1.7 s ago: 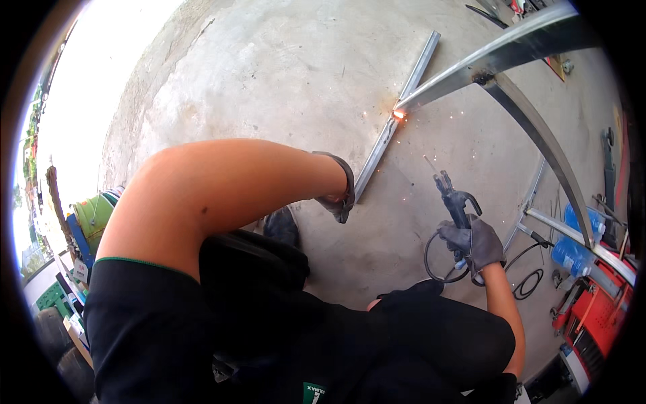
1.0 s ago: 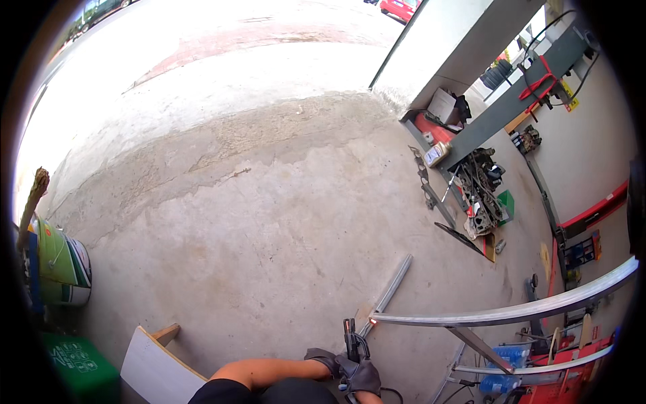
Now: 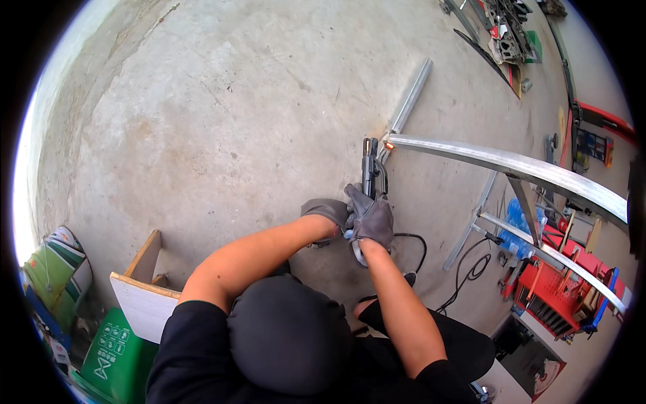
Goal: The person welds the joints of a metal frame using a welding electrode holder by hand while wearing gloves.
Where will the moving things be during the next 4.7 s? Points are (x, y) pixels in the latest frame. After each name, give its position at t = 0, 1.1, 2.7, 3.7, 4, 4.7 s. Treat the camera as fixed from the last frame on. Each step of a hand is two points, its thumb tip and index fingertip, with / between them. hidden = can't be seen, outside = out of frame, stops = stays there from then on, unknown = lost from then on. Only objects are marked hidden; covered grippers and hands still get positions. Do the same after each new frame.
black welding electrode holder: (370, 169) (371, 169) (371, 171) (370, 176) (378, 179) (376, 185)
left hand: (345, 224)/(337, 220) (341, 222)/(335, 219) (342, 221)/(334, 217) (345, 223)/(337, 218) (358, 205)/(355, 205) (362, 208)/(359, 205)
right hand: (347, 188)/(352, 192) (349, 188)/(354, 190) (349, 189)/(353, 193) (356, 197)/(369, 208) (368, 199)/(385, 211) (369, 202)/(388, 211)

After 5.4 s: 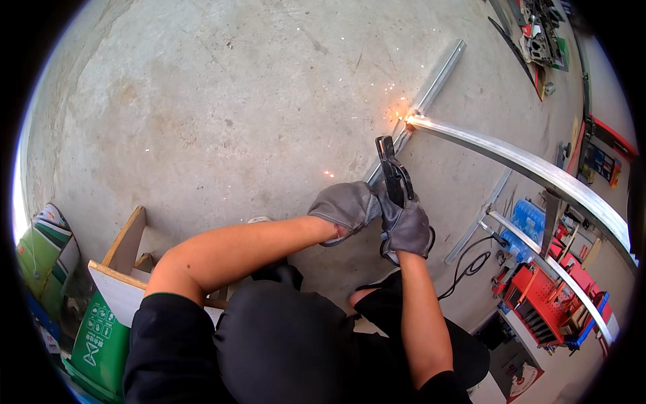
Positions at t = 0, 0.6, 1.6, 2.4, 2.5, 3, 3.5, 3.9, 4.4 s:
black welding electrode holder: (392, 171) (398, 178) (398, 151) (397, 158) (397, 158) (396, 166) (393, 166) (399, 159) (402, 172)
left hand: (366, 208)/(364, 202) (365, 216)/(364, 207) (366, 211)/(363, 205) (369, 211)/(363, 207) (368, 211)/(363, 208) (367, 216)/(361, 213) (369, 218)/(364, 217) (367, 221)/(360, 221) (369, 222)/(366, 217)
right hand: (380, 188)/(396, 196) (381, 188)/(401, 199) (379, 174)/(397, 188) (380, 176)/(398, 193) (379, 177)/(397, 195) (378, 182)/(396, 198) (376, 187)/(395, 197) (380, 178)/(396, 188) (382, 178)/(397, 188)

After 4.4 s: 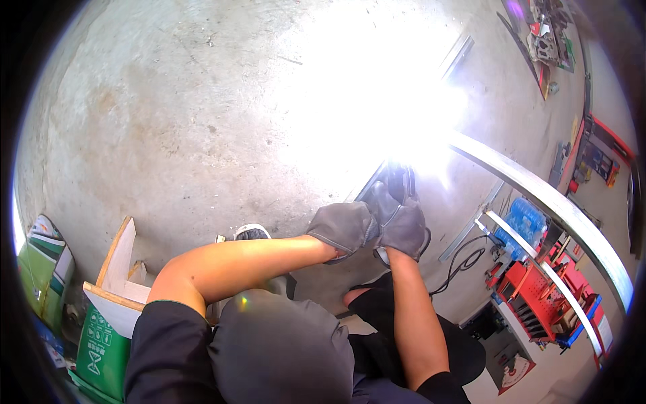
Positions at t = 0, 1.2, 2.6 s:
black welding electrode holder: (400, 176) (386, 224) (421, 224)
left hand: (364, 226)/(361, 220) outside (597, 205)/(587, 173)
right hand: (379, 183)/(394, 191) (366, 251)/(376, 233) (411, 244)/(414, 230)

